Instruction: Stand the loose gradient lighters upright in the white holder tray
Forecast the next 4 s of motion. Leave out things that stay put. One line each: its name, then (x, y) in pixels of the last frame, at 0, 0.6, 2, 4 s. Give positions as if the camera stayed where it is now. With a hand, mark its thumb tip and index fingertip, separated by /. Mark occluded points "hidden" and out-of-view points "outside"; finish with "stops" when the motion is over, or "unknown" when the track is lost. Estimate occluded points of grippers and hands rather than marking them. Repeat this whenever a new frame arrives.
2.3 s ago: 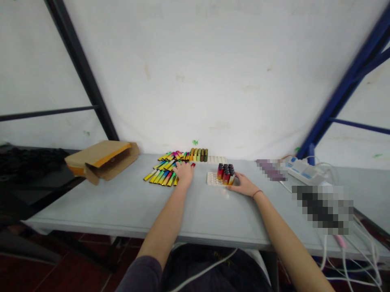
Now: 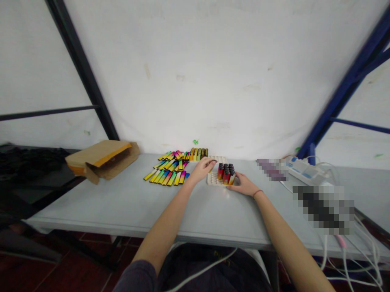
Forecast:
red-yellow gradient lighter: (211, 164) (219, 173) stops
blue-yellow gradient lighter: (186, 177) (186, 177) (200, 173) (206, 165)
left hand: (216, 162)/(216, 164) (222, 173)/(224, 170) (204, 173)/(199, 170) (205, 158)/(207, 164)

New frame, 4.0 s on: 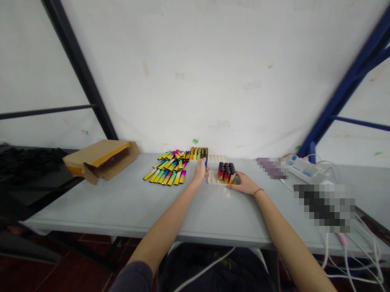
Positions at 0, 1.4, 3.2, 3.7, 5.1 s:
blue-yellow gradient lighter: (206, 164) (222, 176) stops
magenta-yellow gradient lighter: (182, 177) (182, 177) (195, 165) (196, 164) (216, 168)
left hand: (205, 157)/(208, 164) (187, 169)/(185, 169) (193, 159)/(196, 166) (193, 157)/(198, 164) (209, 168)/(210, 160)

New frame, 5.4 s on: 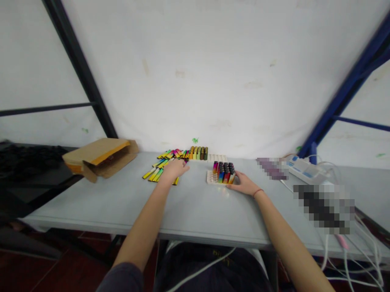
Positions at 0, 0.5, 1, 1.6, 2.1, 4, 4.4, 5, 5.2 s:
orange-yellow gradient lighter: (149, 173) (151, 175) (186, 174) (200, 165) (197, 166) (215, 170) stops
green-yellow gradient lighter: (176, 181) (176, 181) (176, 181) (176, 181) (176, 181) (176, 181) (172, 178) (196, 166) (197, 168)
left hand: (188, 168)/(184, 167) (178, 179)/(167, 170) (188, 178)/(190, 177) (201, 156)/(201, 162) (194, 158)/(197, 167) (203, 165)/(204, 163) (180, 168)/(171, 169) (198, 161)/(199, 165) (196, 158)/(199, 163)

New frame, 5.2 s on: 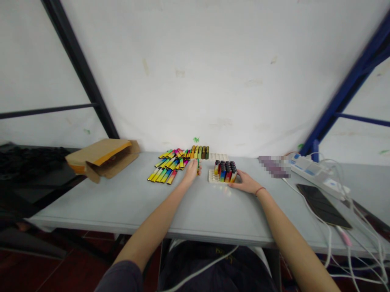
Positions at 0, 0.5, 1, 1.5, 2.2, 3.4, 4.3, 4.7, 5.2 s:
green-yellow gradient lighter: (199, 167) (194, 166) (193, 166) (193, 166) (215, 170) stops
red-yellow gradient lighter: (171, 177) (171, 177) (171, 177) (171, 177) (171, 177) (177, 173) (196, 164) (197, 163) (193, 164)
left hand: (198, 157)/(200, 163) (193, 160)/(195, 167) (192, 158)/(195, 167) (192, 160)/(194, 167) (214, 168)/(214, 165) (182, 172)/(174, 170) (202, 164)/(199, 168) (201, 163)/(200, 163) (197, 162)/(197, 166)

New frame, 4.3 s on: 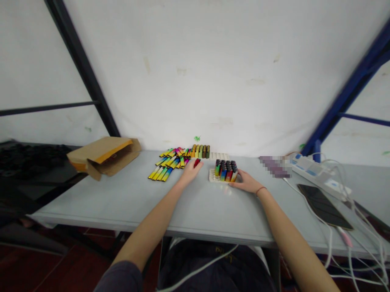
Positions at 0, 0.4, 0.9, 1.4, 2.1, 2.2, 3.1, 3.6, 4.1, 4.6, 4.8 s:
red-yellow gradient lighter: (197, 163) (197, 162) (193, 163) (193, 161) (194, 161) (193, 161) (215, 170) (217, 172) stops
left hand: (202, 162)/(199, 167) (202, 162)/(201, 162) (198, 160)/(197, 165) (196, 161)/(195, 164) (196, 161)/(195, 164) (195, 161)/(196, 163) (213, 168)/(215, 166) (216, 171)/(216, 166) (191, 161)/(190, 157) (185, 164)/(184, 158) (189, 163)/(189, 158)

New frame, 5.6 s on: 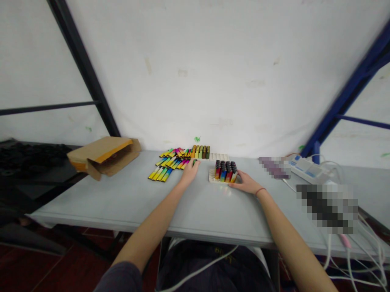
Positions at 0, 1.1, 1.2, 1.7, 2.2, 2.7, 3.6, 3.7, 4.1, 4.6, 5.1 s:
green-yellow gradient lighter: hidden (194, 163) (196, 162) (212, 169) (216, 173) stops
blue-yellow gradient lighter: (166, 175) (166, 175) (166, 175) (166, 175) (166, 175) (166, 175) (168, 174) (171, 174) (198, 175) (199, 167) (204, 169)
bunch of gradient lighters: (158, 174) (158, 174) (158, 174) (158, 174) (158, 174) (158, 174) (160, 175) (164, 176) (192, 175) (187, 165) (187, 166)

